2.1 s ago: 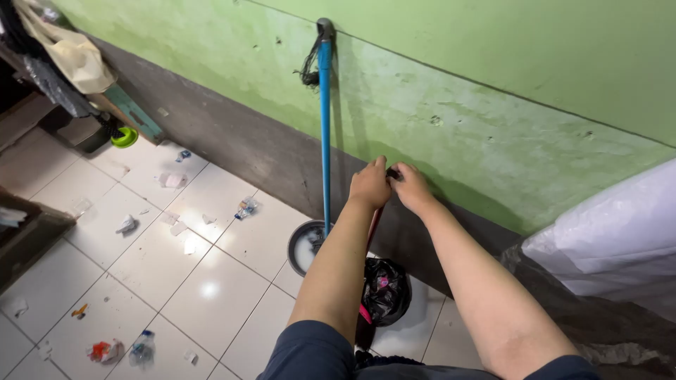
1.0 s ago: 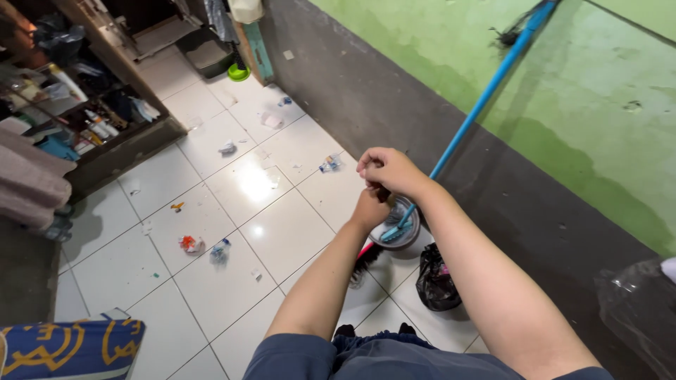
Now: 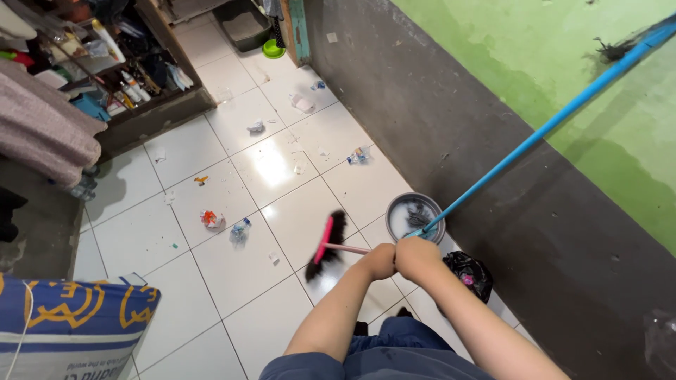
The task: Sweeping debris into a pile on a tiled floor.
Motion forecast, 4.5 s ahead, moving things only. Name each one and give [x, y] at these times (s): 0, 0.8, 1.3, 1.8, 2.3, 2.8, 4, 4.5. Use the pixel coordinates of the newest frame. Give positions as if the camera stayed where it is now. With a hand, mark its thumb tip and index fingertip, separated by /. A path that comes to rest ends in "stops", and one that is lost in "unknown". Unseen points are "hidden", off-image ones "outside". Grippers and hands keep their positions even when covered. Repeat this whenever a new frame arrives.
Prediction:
pink broom with black bristles: [354, 249] [384, 169] [382, 158] [371, 146] [418, 92] [377, 106] [331, 75] [289, 84]
crushed plastic bottle with blue cap: [359, 156] [359, 156] [359, 156] [359, 156] [359, 156] [366, 74] [315, 60] [274, 55]
left hand: [399, 266]/[401, 263] [426, 173]/[425, 168] [405, 172]/[407, 168] [407, 148]/[407, 145] [444, 110]/[448, 106] [398, 130]/[402, 128] [358, 93]/[364, 91] [324, 98]/[322, 101]
right hand: [405, 259]/[407, 260] [429, 160]/[430, 161] [401, 153]/[403, 155] [414, 128]/[410, 130] [438, 91]/[438, 92] [396, 105]/[395, 106] [344, 71]/[346, 71] [314, 75]/[314, 79]

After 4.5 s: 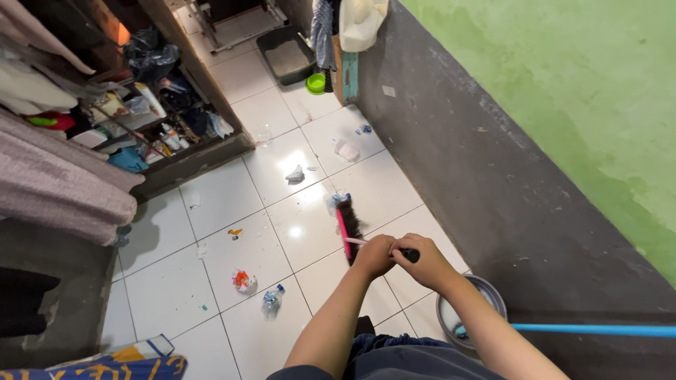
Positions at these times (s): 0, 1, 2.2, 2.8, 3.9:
pink broom with black bristles: [356, 241] [438, 152] [415, 136] [430, 155] [332, 280]
crushed plastic bottle with blue cap: [339, 201] [320, 203] stops
left hand: [398, 253]/[394, 254] [462, 173]/[471, 166] [452, 135]/[446, 135] [452, 173]/[456, 167] [384, 238]/[380, 245]
right hand: [394, 254]/[393, 254] [457, 163]/[455, 157] [461, 111]/[457, 113] [447, 158]/[444, 158] [386, 226]/[384, 227]

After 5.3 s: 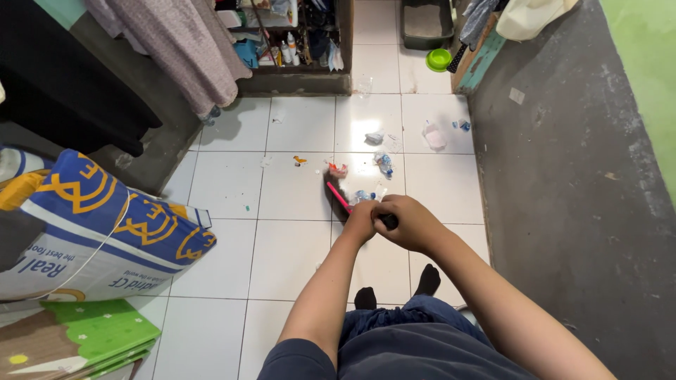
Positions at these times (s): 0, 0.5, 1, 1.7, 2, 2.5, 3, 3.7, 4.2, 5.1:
pink broom with black bristles: [346, 206] [320, 231] [332, 265] [404, 240] [413, 280] [395, 343] [444, 322] [390, 336] [297, 336] [296, 263]
crushed plastic bottle with blue cap: [363, 196] [380, 200] [380, 200] [427, 230] [377, 193] stops
crumpled red and white wrapper: [336, 170] [347, 170] [347, 170] [384, 196] [339, 164] stops
left hand: [380, 216]/[381, 214] [376, 211]/[373, 212] [372, 250]/[369, 249] [428, 247]/[426, 247] [445, 273]/[440, 269] [435, 315]/[427, 309] [477, 309]/[471, 307] [441, 307]/[434, 311] [346, 317]/[340, 314] [310, 273]/[315, 273]
right hand: [379, 225]/[376, 219] [393, 196]/[390, 198] [386, 244]/[383, 242] [450, 283]/[445, 276] [483, 302]/[482, 300] [484, 336]/[476, 334] [522, 352]/[514, 348] [481, 335]/[474, 330] [356, 339]/[353, 338] [270, 319]/[275, 313]

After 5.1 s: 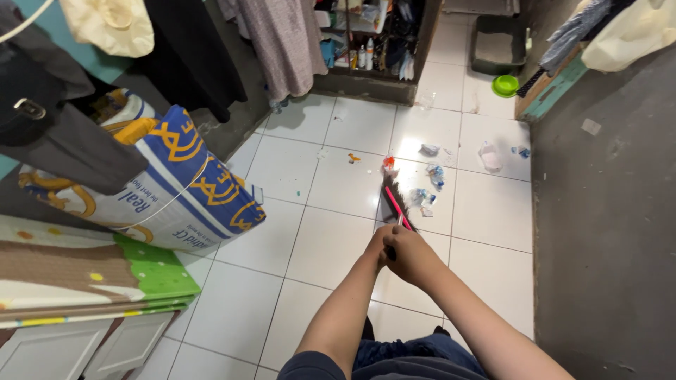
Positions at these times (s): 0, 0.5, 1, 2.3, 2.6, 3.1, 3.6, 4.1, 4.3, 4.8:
pink broom with black bristles: [399, 218] [310, 199] [305, 184] [326, 94] [305, 97] [313, 97] [333, 75] [284, 50] [267, 55] [251, 68]
small orange scrap: [354, 158] [354, 158] [354, 158] [354, 158] [354, 158] [354, 158] [359, 119] stops
left hand: [402, 234]/[405, 237] [349, 211]/[345, 211] [342, 191]/[339, 189] [361, 100]/[359, 98] [339, 108]/[338, 106] [342, 116]/[339, 115] [358, 93]/[361, 94] [318, 74]/[318, 69] [299, 78]/[298, 76] [276, 83]/[281, 81]
right hand: [383, 256]/[388, 252] [342, 214]/[339, 210] [338, 174]/[340, 175] [364, 78]/[365, 80] [347, 90]/[345, 89] [339, 90]/[338, 92] [343, 64]/[346, 66] [312, 43]/[313, 48] [298, 52]/[297, 57] [274, 70]/[274, 72]

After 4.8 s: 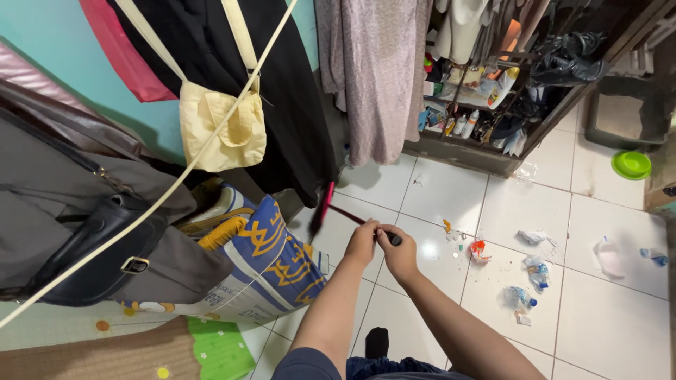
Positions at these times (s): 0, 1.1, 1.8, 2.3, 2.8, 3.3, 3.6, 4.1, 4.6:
pink broom with black bristles: [349, 216] [431, 212] [348, 228] [403, 240] [468, 260] [446, 267] [412, 242] [369, 210] [371, 225]
left hand: [375, 230]/[381, 229] [448, 220]/[456, 221] [390, 234]/[392, 233] [440, 250]/[441, 249] [510, 275]/[516, 266] [480, 283]/[496, 279] [438, 271]/[448, 270] [399, 226]/[400, 226] [406, 247]/[410, 252]
right hand: [380, 231]/[377, 228] [449, 220]/[450, 219] [397, 231]/[394, 232] [444, 245]/[444, 245] [518, 273]/[514, 268] [500, 301]/[504, 291] [454, 284]/[462, 286] [408, 249]/[409, 251] [415, 259]/[409, 254]

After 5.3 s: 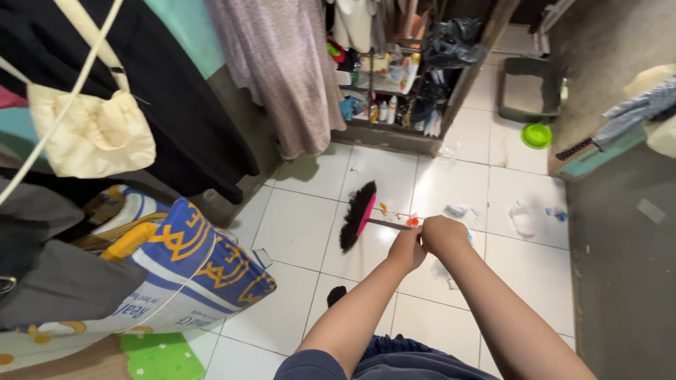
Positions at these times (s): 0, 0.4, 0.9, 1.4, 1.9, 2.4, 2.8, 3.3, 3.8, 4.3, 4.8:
pink broom with black bristles: [386, 224] [376, 205] [345, 174] [359, 174] [363, 159] [361, 129] [379, 148] [415, 160] [391, 146] [356, 175] [407, 203]
left hand: [425, 243]/[427, 235] [420, 206]/[417, 204] [387, 180]/[384, 178] [398, 184]/[394, 184] [397, 179]/[396, 175] [390, 155]/[392, 153] [405, 175]/[405, 175] [440, 185]/[444, 181] [433, 175]/[434, 170] [388, 202]/[389, 198] [444, 226]/[444, 221]
right hand: [429, 246]/[430, 240] [427, 202]/[429, 203] [388, 172]/[394, 171] [397, 171]/[401, 173] [395, 171]/[398, 167] [397, 145]/[400, 144] [410, 163]/[411, 163] [448, 172]/[450, 172] [448, 167]/[449, 167] [398, 194]/[400, 193] [454, 214]/[456, 217]

